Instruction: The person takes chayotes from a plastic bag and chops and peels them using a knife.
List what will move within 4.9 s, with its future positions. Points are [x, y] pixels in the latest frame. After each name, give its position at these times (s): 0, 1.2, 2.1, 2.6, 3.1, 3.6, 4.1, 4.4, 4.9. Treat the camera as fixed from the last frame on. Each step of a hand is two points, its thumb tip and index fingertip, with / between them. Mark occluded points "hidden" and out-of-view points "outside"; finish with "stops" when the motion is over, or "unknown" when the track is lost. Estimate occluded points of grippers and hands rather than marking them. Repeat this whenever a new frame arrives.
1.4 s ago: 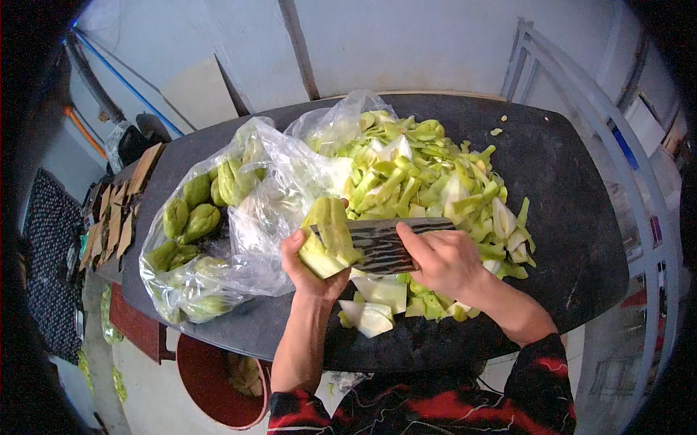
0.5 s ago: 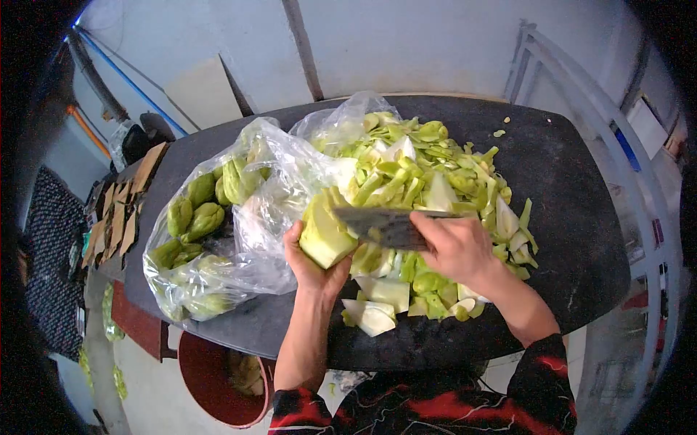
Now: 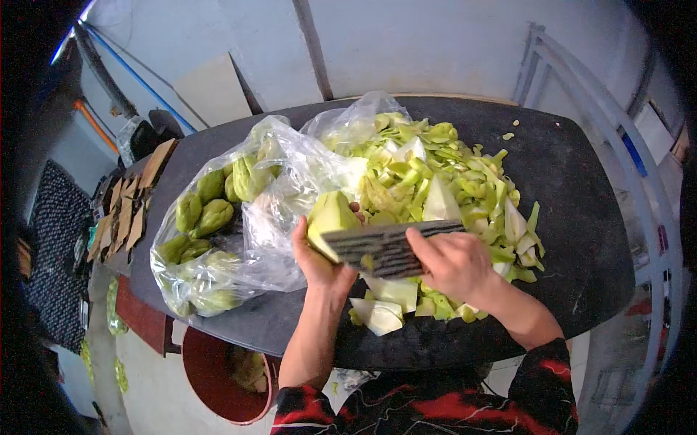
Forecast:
cleaver with striped blade: [390, 249] [398, 228] [394, 247] [377, 270] [389, 245] [403, 220] [410, 213] [384, 263] [390, 237]
pale green peeled chayote: [332, 223] [349, 240] [336, 224] [351, 224] [343, 218] [354, 240] [352, 239] [348, 225] [344, 233]
left hand: [301, 218]/[340, 199] [312, 244]/[350, 210] [298, 223]/[334, 200] [312, 227]/[361, 203] [308, 230]/[343, 203] [315, 237]/[356, 209] [310, 233]/[351, 207] [312, 227]/[354, 202] [315, 229]/[347, 205]
right hand: [421, 260]/[413, 232] [423, 237]/[419, 214] [430, 251]/[420, 221] [413, 268]/[395, 247] [424, 249]/[416, 223] [430, 238]/[425, 207] [431, 229]/[428, 201] [422, 266]/[406, 237] [416, 246]/[411, 223]

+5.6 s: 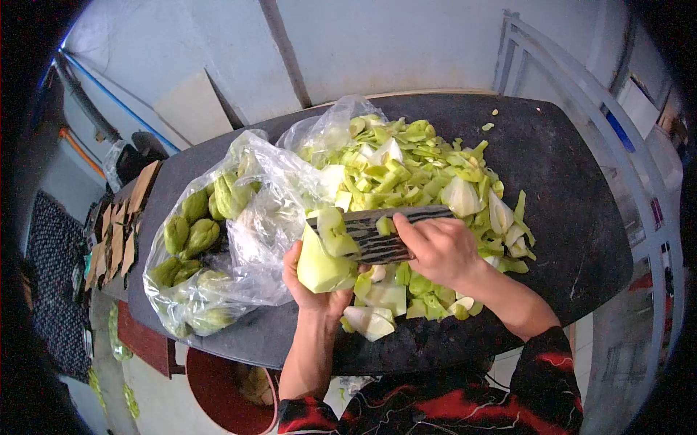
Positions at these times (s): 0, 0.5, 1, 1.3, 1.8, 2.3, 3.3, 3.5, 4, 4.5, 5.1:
cleaver with striped blade: [378, 235] [368, 251] [360, 255] [359, 266] [373, 240] [361, 257] [365, 249] [368, 251] [376, 228] [355, 276] [364, 266]
pale green peeled chayote: [325, 258] [317, 230] [323, 233] [320, 232] [322, 251] [315, 233] [318, 247] [321, 250] [316, 251] [321, 240] [315, 241]
left hand: [290, 241]/[326, 215] [283, 234]/[327, 215] [293, 241]/[329, 218] [289, 247]/[322, 218] [289, 256]/[319, 213] [277, 240]/[319, 217] [287, 247]/[320, 220] [291, 251]/[323, 219] [278, 247]/[314, 216] [281, 239]/[334, 222] [283, 250]/[320, 212]
right hand: [409, 236]/[400, 215] [405, 251]/[394, 228] [392, 255]/[381, 233] [399, 267]/[385, 242] [405, 243]/[399, 218] [396, 254]/[385, 230] [394, 254]/[382, 232] [397, 257]/[391, 232] [402, 244]/[396, 216] [392, 275]/[375, 249] [405, 266]/[387, 241]

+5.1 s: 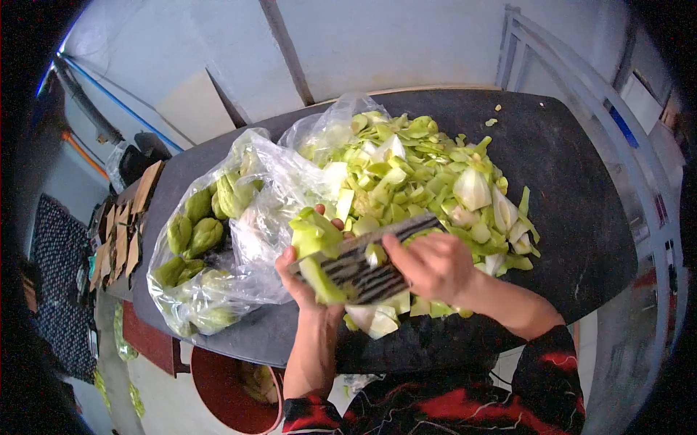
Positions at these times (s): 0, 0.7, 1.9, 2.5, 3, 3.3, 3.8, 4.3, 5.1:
cleaver with striped blade: [366, 264] [368, 245] [366, 263] [382, 231] [387, 212] [374, 241] [360, 274] [361, 272] [363, 267]
pale green peeled chayote: [317, 239] [327, 256] [321, 236] [325, 252] [334, 254] [324, 242] [333, 240] [330, 236] [328, 236]
left hand: [285, 249]/[322, 210] [296, 252]/[335, 207] [286, 243]/[324, 210] [291, 253]/[326, 207] [300, 261]/[340, 216] [286, 233]/[327, 209] [298, 240]/[341, 214] [303, 251]/[334, 211] [295, 237]/[334, 212]
right hand: [407, 263]/[389, 239] [404, 251]/[393, 227] [398, 260]/[389, 237] [413, 235]/[405, 215] [419, 222]/[411, 200] [409, 241]/[401, 219] [398, 266]/[379, 246] [401, 269]/[391, 242] [400, 259]/[385, 238]

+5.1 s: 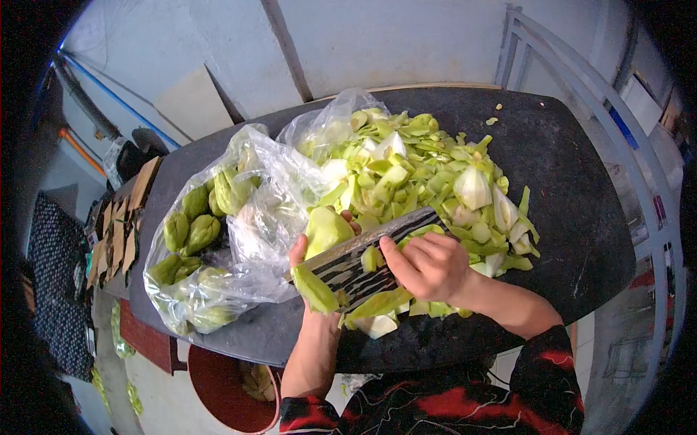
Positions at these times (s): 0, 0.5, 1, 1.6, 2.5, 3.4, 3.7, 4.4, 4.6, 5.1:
cleaver with striped blade: [364, 266] [376, 236] [389, 213] [361, 269] [387, 215] [363, 262] [363, 254] [385, 214] [393, 190] [366, 233]
pale green peeled chayote: [328, 235] [327, 248] [335, 251] [331, 238] [335, 252] [326, 236] [323, 234] [314, 243] [311, 240] [323, 232]
left hand: [294, 236]/[334, 210] [292, 242]/[324, 209] [298, 245]/[340, 215] [300, 233]/[338, 219] [300, 243]/[338, 216] [295, 232]/[330, 215] [287, 237]/[326, 209] [275, 237]/[320, 204] [275, 231]/[318, 204] [280, 229]/[321, 211]
right hand: [401, 258]/[386, 238] [410, 238]/[404, 217] [417, 225]/[411, 204] [396, 264]/[387, 244] [417, 223]/[411, 205] [399, 255]/[387, 232] [403, 257]/[393, 233] [416, 231]/[412, 207] [423, 218]/[428, 210] [389, 263]/[398, 245]

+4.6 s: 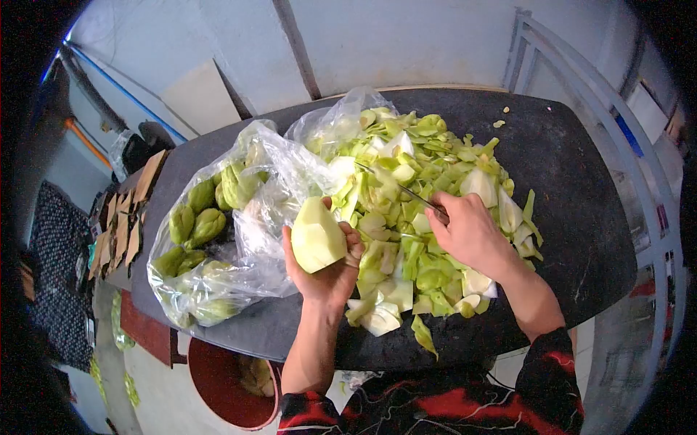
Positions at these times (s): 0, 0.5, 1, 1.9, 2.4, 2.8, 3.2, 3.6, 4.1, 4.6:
cleaver with striped blade: [401, 188] [374, 229] [390, 219] [391, 201] [388, 205] [403, 219] [388, 215] [386, 220] [401, 222] [388, 221]
pale green peeled chayote: [318, 235] [330, 228] [360, 222] [361, 213] [356, 218] [356, 221] [356, 224] [356, 226] [358, 237] [361, 243]
left hand: [282, 225]/[326, 200] [287, 224]/[329, 207] [310, 213]/[351, 190] [327, 202]/[349, 184] [321, 210]/[340, 192] [310, 212]/[345, 190] [315, 217]/[342, 193] [314, 217]/[341, 194] [320, 206]/[352, 200] [318, 213]/[347, 210]
right hand: [430, 216]/[434, 209] [396, 259]/[405, 242] [415, 255]/[425, 245] [416, 247]/[427, 241] [403, 245]/[416, 243] [412, 255]/[419, 248] [405, 254]/[412, 246] [406, 258]/[413, 250] [409, 263]/[420, 258] [402, 260]/[417, 259]

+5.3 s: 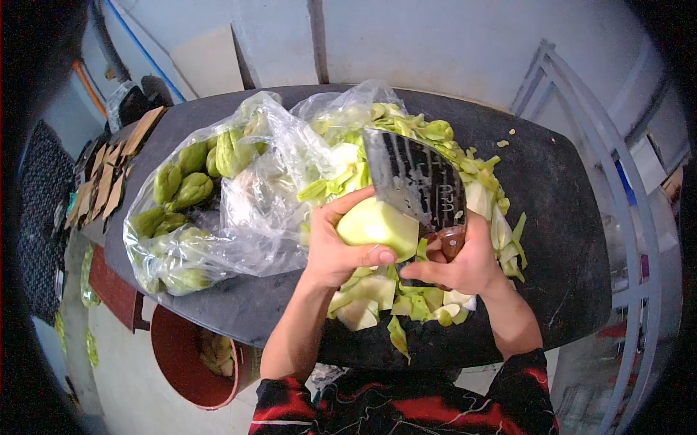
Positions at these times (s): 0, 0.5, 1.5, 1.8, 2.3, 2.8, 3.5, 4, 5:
cleaver with striped blade: [417, 187] [405, 189] [392, 197] [384, 206] [384, 211] [363, 240] [392, 199] [404, 155] [401, 210]
pale green peeled chayote: [379, 228] [379, 225] [377, 222] [374, 229] [377, 225] [377, 231] [315, 194] [318, 196] [340, 201]
peeled chayote half: hidden hidden hidden hidden hidden hidden [401, 160] [325, 168] [325, 168]
left hand: [397, 258]/[385, 195] [390, 245]/[374, 190] [391, 238]/[384, 198] [388, 245]/[381, 208] [387, 236]/[383, 203] [361, 227]/[384, 190] [270, 194]/[292, 172] [297, 192]/[305, 179] [305, 195]/[334, 171]
right hand: [406, 266]/[414, 223] [400, 261]/[409, 213] [393, 250]/[401, 231] [393, 255]/[396, 233] [390, 255]/[404, 241] [383, 263]/[380, 246] [415, 167]/[411, 195] [407, 141]/[412, 154] [417, 226]/[425, 247]

